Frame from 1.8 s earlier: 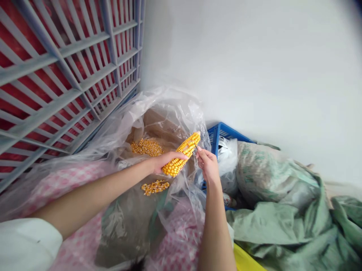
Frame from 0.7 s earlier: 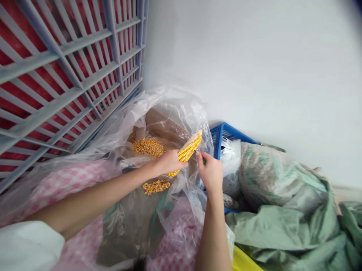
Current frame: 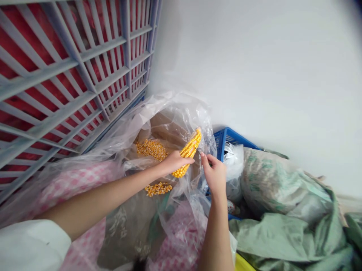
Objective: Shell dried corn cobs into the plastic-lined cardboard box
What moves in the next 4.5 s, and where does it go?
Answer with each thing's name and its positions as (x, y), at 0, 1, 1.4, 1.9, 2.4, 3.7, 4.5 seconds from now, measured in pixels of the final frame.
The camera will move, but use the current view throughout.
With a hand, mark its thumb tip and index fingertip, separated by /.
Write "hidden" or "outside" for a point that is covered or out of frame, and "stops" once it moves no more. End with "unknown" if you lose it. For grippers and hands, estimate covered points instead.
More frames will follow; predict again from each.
small green-handled screwdriver: (204, 156) (202, 159) (195, 161) (195, 154) (201, 153) (209, 152) (207, 157)
left hand: (194, 161)/(189, 163) (188, 160)/(180, 154) (185, 163)/(179, 155) (189, 161)/(185, 162) (183, 156)/(177, 149) (191, 162)/(187, 156) (189, 170)/(185, 164)
right hand: (202, 155)/(204, 168) (199, 157)/(199, 169) (194, 160)/(193, 169) (197, 153)/(194, 167) (202, 152)/(201, 165) (212, 152)/(207, 162) (210, 156)/(209, 169)

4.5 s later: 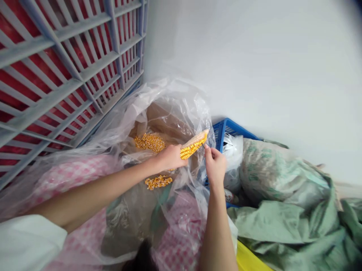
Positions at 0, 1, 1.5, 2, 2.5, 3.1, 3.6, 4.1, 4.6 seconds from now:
small green-handled screwdriver: (205, 148) (208, 145) (205, 141) (212, 143) (214, 147) (210, 145) (221, 142) (209, 146) (209, 137)
left hand: (187, 161)/(183, 155) (189, 158)/(186, 157) (192, 152)/(189, 159) (194, 158)/(190, 159) (192, 158)/(187, 159) (192, 162)/(186, 163) (194, 157)/(191, 159) (187, 162)/(182, 160) (194, 156)/(189, 162)
right hand: (208, 147)/(207, 160) (209, 146)/(209, 160) (208, 141)/(204, 155) (214, 145)/(213, 160) (216, 145)/(214, 160) (211, 145)/(209, 159) (223, 144)/(217, 159) (210, 146)/(209, 159) (212, 140)/(208, 155)

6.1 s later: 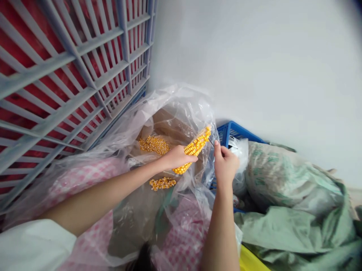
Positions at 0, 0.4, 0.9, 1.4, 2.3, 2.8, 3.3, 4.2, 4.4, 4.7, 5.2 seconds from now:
dried corn cob: (192, 151) (193, 152) (195, 147) (196, 134) (179, 141) (174, 142) (185, 142) (190, 144) (186, 143) (193, 142) (192, 141)
small green-handled screwdriver: (215, 146) (210, 142) (212, 153) hidden hidden (200, 147) (205, 149) hidden hidden hidden hidden
left hand: (197, 159)/(192, 162) (200, 159)/(198, 163) (202, 154)/(199, 154) (192, 133)/(196, 140) unknown
right hand: (217, 144)/(216, 159) (213, 143)/(208, 156) (222, 145)/(214, 153) (196, 149)/(192, 147) (198, 151)/(194, 158) (200, 149)/(195, 157) (204, 150)/(201, 158) (215, 150)/(209, 157) (210, 150)/(205, 158) (218, 148)/(213, 157) (221, 147)/(213, 156)

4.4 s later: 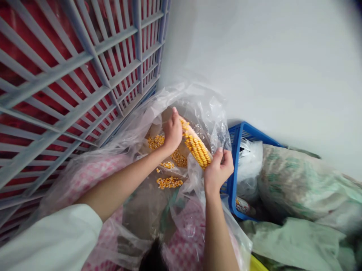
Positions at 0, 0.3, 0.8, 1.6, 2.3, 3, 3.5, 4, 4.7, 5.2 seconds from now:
dried corn cob: (196, 143) (203, 142) (202, 141) (200, 143) (198, 139) (203, 138) (192, 130) (192, 138) (197, 143) (194, 139)
small green-handled screwdriver: hidden hidden hidden (228, 154) (223, 147) (226, 149) (213, 147) (206, 143) stops
right hand: (221, 151)/(215, 160) (231, 150)/(225, 159) (234, 149)/(224, 158) (228, 149)/(221, 159) (225, 147)/(219, 159) (228, 148)/(222, 158) (210, 145)/(204, 155) (204, 145)/(197, 153) (208, 147)/(200, 156) (207, 145)/(199, 152)

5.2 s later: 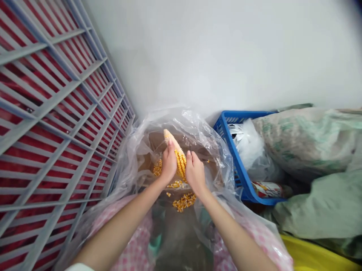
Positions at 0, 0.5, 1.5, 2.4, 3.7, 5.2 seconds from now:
dried corn cob: (176, 154) (174, 151) (173, 149) (185, 149) (187, 148) (192, 149)
small green-handled screwdriver: (190, 151) (187, 148) (188, 146) (198, 144) (199, 143) (201, 143)
left hand: (171, 140)/(178, 145) (171, 137)/(174, 143) (160, 136)/(169, 141) (176, 143)/(180, 149) (185, 146)/(185, 153) (187, 147)/(190, 150)
right hand: (190, 153)/(187, 162) (187, 151)/(184, 159) (186, 150)/(184, 159) (196, 145)/(193, 156) (197, 144)/(195, 155) (198, 144)/(192, 150)

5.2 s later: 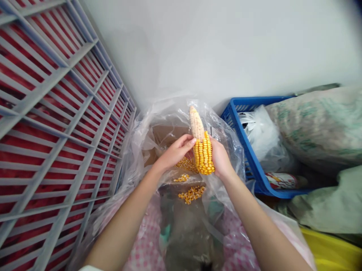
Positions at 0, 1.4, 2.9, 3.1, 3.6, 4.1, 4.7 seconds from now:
dried corn cob: (201, 142) (201, 144) (198, 141) (200, 145) (215, 158) (213, 155) (220, 155)
small green-handled screwdriver: (212, 135) hidden (211, 140) (214, 149) hidden hidden (244, 127)
left hand: (197, 140)/(199, 144) (195, 137)/(200, 144) (192, 141)/(195, 149) (195, 141)/(196, 150) (214, 160)/(206, 173) (204, 148)/(208, 167) (205, 151)/(212, 167)
right hand: (208, 136)/(202, 144) (201, 139)/(196, 144) (205, 140)/(200, 143) (215, 132)/(207, 137) (216, 133)/(218, 140) (219, 131)/(219, 137) (225, 131)/(225, 137)

